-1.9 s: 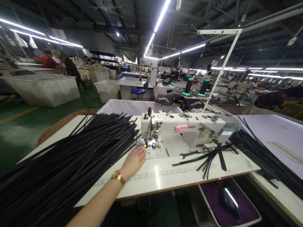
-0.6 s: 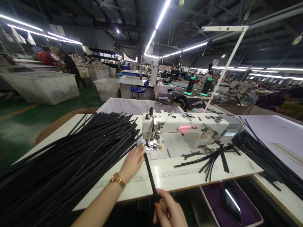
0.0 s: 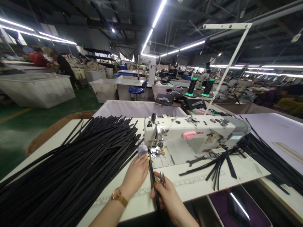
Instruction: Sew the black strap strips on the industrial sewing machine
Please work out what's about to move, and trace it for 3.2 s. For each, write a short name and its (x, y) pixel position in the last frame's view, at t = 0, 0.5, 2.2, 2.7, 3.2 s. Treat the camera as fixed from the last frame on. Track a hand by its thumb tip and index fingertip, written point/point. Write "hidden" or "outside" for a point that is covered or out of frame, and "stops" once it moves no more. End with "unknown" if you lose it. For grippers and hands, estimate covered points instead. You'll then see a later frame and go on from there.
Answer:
left hand: (147, 166)/(151, 159) (148, 165)/(151, 159) (142, 145)/(145, 145) (151, 122)/(150, 120) (133, 153)/(133, 157)

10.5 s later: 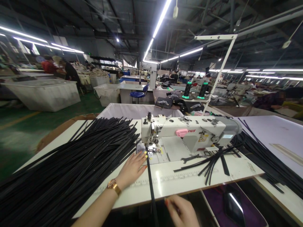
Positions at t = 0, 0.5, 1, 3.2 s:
black strap strip: (151, 183) (149, 175) (148, 162) (144, 147)
left hand: (146, 166)/(148, 157) (146, 166)/(149, 157) (146, 166)/(149, 157) (143, 145)/(141, 144)
right hand: (166, 192)/(166, 202) (163, 177)/(160, 178) (163, 177)/(160, 178) (161, 175)/(160, 179)

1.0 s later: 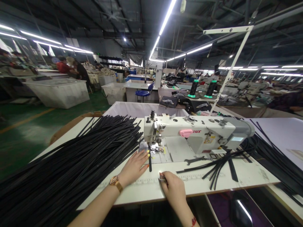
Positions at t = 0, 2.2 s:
black strap strip: (150, 161) (147, 146)
left hand: (148, 165)/(151, 156) (145, 144)/(143, 143)

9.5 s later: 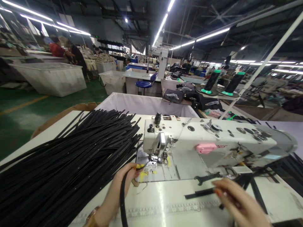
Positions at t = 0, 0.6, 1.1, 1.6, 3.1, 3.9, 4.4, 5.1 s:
black strap strip: (122, 192) (109, 186) (134, 191) (119, 205) (118, 208) (121, 206) (120, 209) (127, 208)
small metal thread snips: hidden (163, 180) (159, 169) hidden (153, 166) (159, 178) (151, 181) (159, 179)
left hand: (139, 167)/(141, 166) (129, 165)/(130, 164) (140, 170)/(142, 162) (145, 168)/(146, 168) (144, 171)/(145, 174) (145, 173)/(146, 174) (147, 174)/(148, 177) (150, 175)/(151, 173)

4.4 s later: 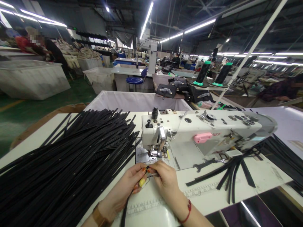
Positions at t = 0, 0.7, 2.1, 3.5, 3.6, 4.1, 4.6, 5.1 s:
black strap strip: (125, 207) (133, 205) (128, 209) (128, 209) (129, 209) (133, 203) (130, 208) (127, 186)
small metal thread snips: (153, 175) (161, 172) (161, 171) (161, 170) (162, 168) (162, 171) (162, 171) (169, 163)
left hand: (148, 170)/(150, 172) (151, 170)/(152, 167) (150, 169)/(150, 170) (151, 169)/(150, 169) (151, 169)/(151, 169) (152, 170)/(154, 167) (150, 169)/(152, 167) (123, 184)/(120, 195)
right hand: (156, 172)/(148, 168) (152, 169)/(153, 171) (151, 168)/(152, 169) (151, 168)/(153, 167) (152, 168)/(154, 165) (152, 168)/(152, 170) (153, 168)/(152, 169) (163, 161)/(162, 161)

